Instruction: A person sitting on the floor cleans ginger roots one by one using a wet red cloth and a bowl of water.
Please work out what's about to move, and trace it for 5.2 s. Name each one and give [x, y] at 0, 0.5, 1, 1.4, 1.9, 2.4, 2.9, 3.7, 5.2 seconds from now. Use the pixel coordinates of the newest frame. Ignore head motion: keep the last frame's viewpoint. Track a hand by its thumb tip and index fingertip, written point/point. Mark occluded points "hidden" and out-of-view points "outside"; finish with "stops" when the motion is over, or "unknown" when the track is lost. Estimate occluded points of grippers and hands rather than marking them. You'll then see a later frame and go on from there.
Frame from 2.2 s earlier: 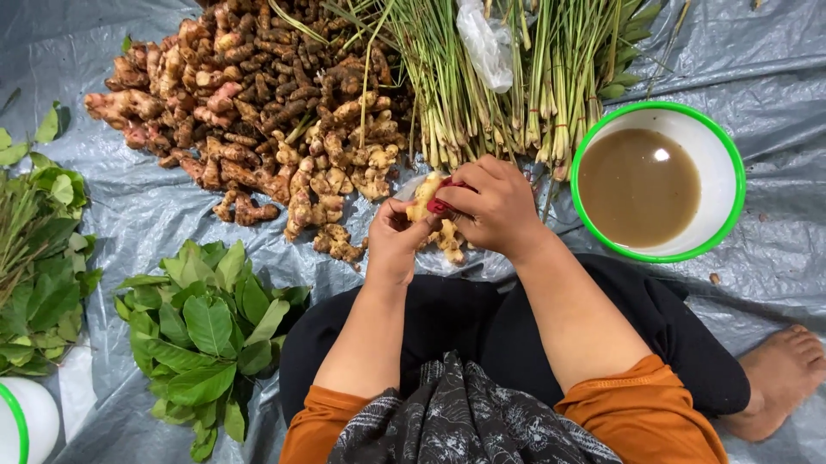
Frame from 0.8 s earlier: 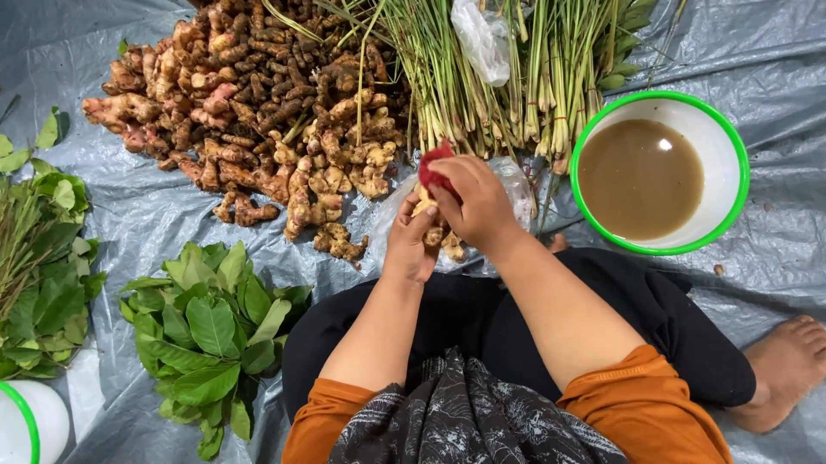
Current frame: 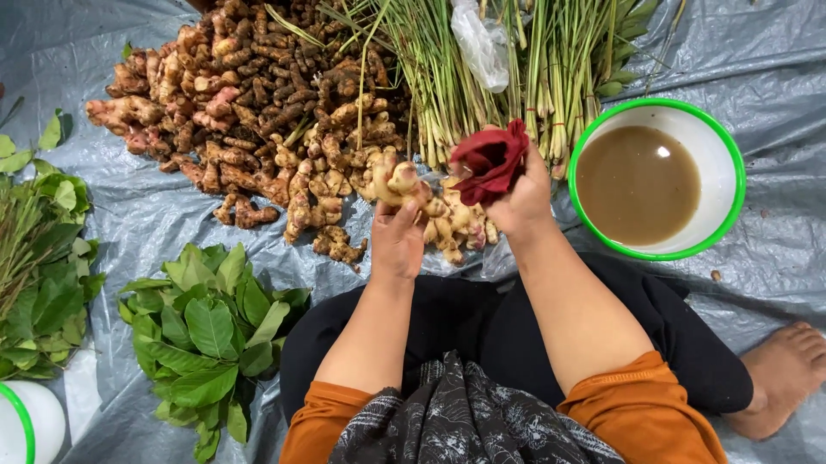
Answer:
red cloth: [490, 161] [440, 192] [461, 166] [471, 161] [446, 171] [441, 208] [501, 153] [446, 192] [548, 122]
pale knobby ginger root: [394, 182] [407, 199] [428, 206] [407, 197] [430, 210] [442, 236] [438, 199] [431, 216] [455, 198]
left hand: [416, 204]/[398, 180] [444, 217]/[410, 184] [456, 223]/[428, 217] [433, 209]/[398, 181] [460, 230]/[434, 213] [452, 240]/[443, 233] [441, 221]/[423, 200] [460, 240]/[451, 222] [488, 222]/[481, 200]
right hand: [525, 124]/[492, 129] [437, 192]/[430, 174] [456, 155]/[454, 166] [498, 140]/[468, 132] [445, 171]/[451, 196] [433, 198]/[444, 220] [540, 117]/[506, 132] [439, 181]/[456, 201] [591, 109]/[563, 91]

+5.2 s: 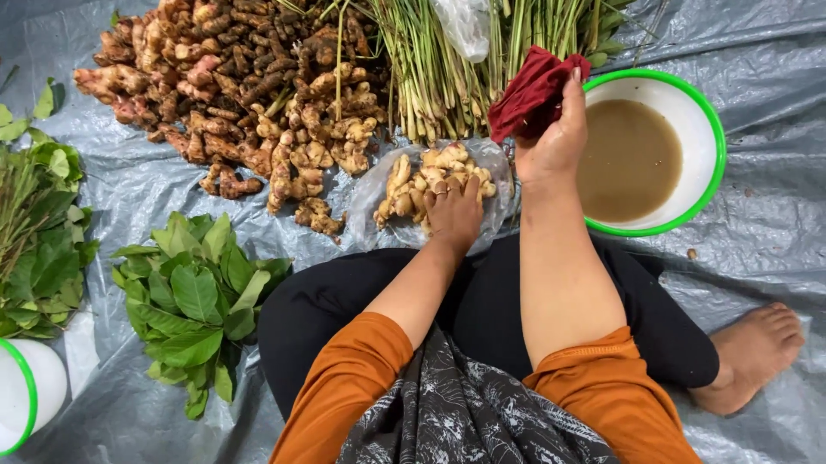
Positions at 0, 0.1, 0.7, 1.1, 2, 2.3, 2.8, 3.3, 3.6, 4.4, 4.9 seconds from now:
red cloth: [533, 94] [531, 91] [408, 164] [410, 165] [426, 144] [419, 141] [411, 141] [397, 155] [417, 156] [409, 176] [462, 133]
large branched ginger root: [351, 147] [351, 147] [351, 147] [351, 147] [351, 147] [343, 142] [315, 157] [366, 164] [404, 170] [392, 170] [420, 181]
left hand: [478, 201]/[472, 179] [480, 204]/[473, 178] [306, 197]/[262, 171] [270, 213]/[249, 199] [374, 175]/[350, 156] [359, 160]/[343, 151] [281, 172]/[293, 164] [387, 164]/[397, 173] [423, 183]/[410, 167] [412, 184]/[400, 170] [429, 199]/[416, 175]
right hand: [577, 79]/[549, 61] [574, 75]/[547, 60] [406, 173]/[403, 158] [409, 177]/[406, 158] [463, 136]/[444, 128] [454, 133]/[436, 127] [444, 137]/[425, 136] [405, 184]/[392, 147] [420, 148]/[420, 141] [412, 176]/[398, 142] [472, 99]/[459, 117]

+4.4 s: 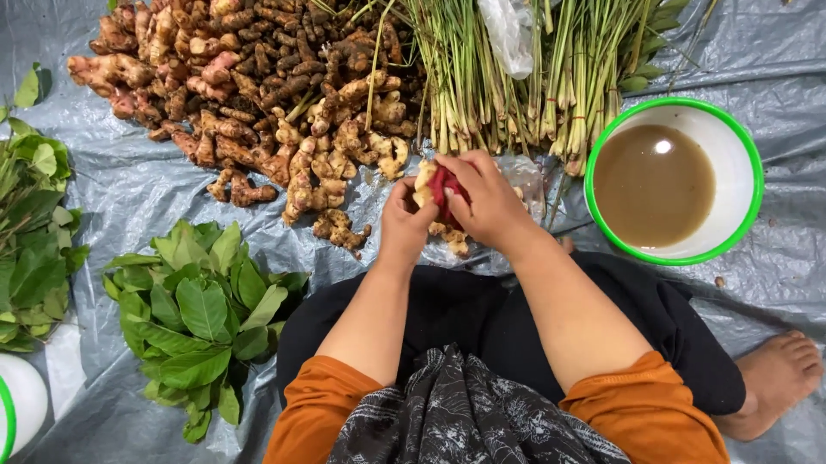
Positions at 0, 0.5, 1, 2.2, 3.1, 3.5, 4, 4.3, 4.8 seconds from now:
red cloth: [445, 192] [507, 155] [453, 197] [456, 192] [445, 202] [456, 182] [497, 160] [449, 212] [491, 183]
large branched ginger root: [427, 184] [455, 198] [439, 209] hidden [439, 218] [447, 214] [450, 198] [431, 219] [450, 208]
left hand: [443, 200]/[431, 184] [459, 216]/[446, 191] [462, 232]/[451, 211] [443, 201]/[445, 198] [462, 227]/[444, 205] [466, 223]/[449, 202] [449, 213]/[430, 191] [465, 224]/[443, 204] [464, 221]/[444, 199]
right hand: [448, 192]/[437, 157] [521, 123]/[505, 138] [450, 177]/[454, 179] [450, 194]/[448, 150] [443, 202]/[443, 188] [458, 175]/[457, 181] [504, 148]/[497, 154] [444, 211]/[447, 197] [479, 178]/[488, 168]

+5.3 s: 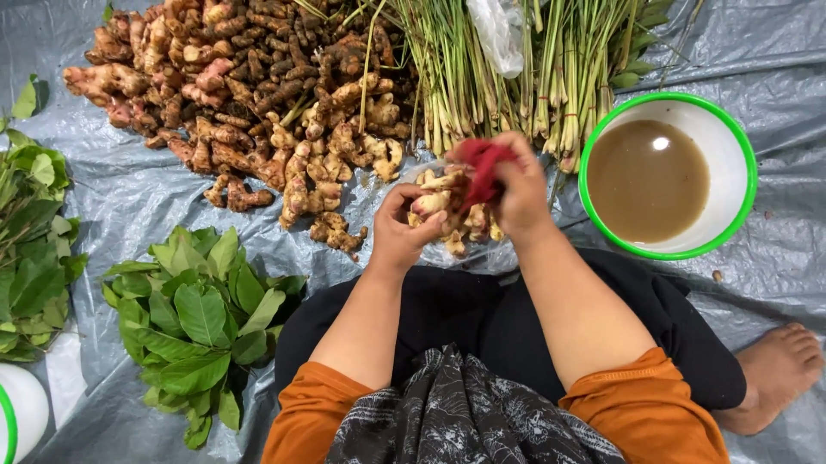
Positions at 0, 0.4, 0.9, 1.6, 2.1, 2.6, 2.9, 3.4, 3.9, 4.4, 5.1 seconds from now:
red cloth: [484, 168] [448, 181] [474, 160] [513, 148] [474, 163] [453, 181] [455, 186] [497, 157] [446, 181] [535, 130] [448, 174]
large branched ginger root: [440, 196] [422, 202] [433, 190] [448, 197] [430, 180] [421, 189] [416, 189] [439, 190] [417, 194] [375, 145] [423, 185]
left hand: [452, 215]/[431, 196] [440, 205]/[416, 197] [438, 207]/[414, 196] [438, 221]/[412, 212] [435, 197]/[409, 194] [433, 208]/[400, 202] [424, 209]/[392, 202] [434, 209]/[402, 204] [435, 210]/[398, 204] [381, 160]/[370, 180] [442, 201]/[408, 194]
right hand: [482, 150]/[487, 148] [435, 206]/[443, 150] [465, 150]/[464, 129] [528, 128]/[500, 119] [470, 154]/[471, 114] [465, 189]/[449, 167] [460, 195]/[447, 172] [493, 141]/[468, 144] [442, 203]/[445, 148] [542, 113]/[545, 104] [465, 180]/[439, 135]

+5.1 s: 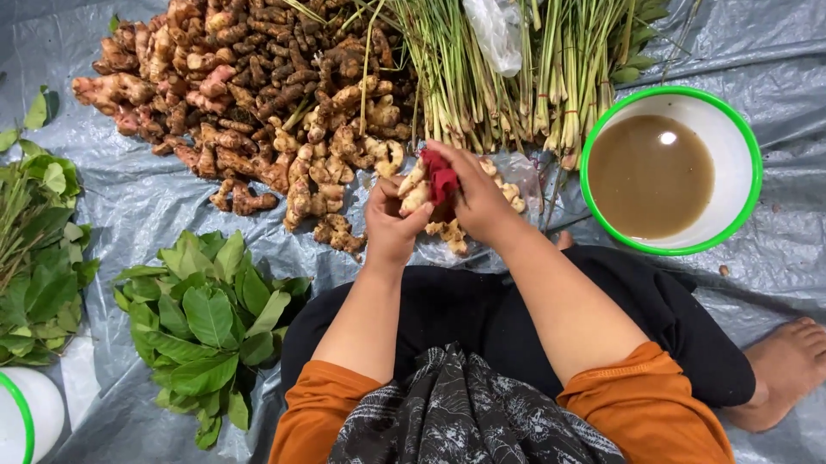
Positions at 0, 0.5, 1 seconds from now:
red cloth: [439, 177] [515, 136] [471, 167]
large branched ginger root: [416, 188] [428, 192] [450, 206]
left hand: [435, 204]/[401, 199] [415, 206]/[394, 203] [430, 202]/[445, 200]
right hand: [457, 182]/[427, 139] [531, 120]/[508, 121] [488, 168]/[465, 185]

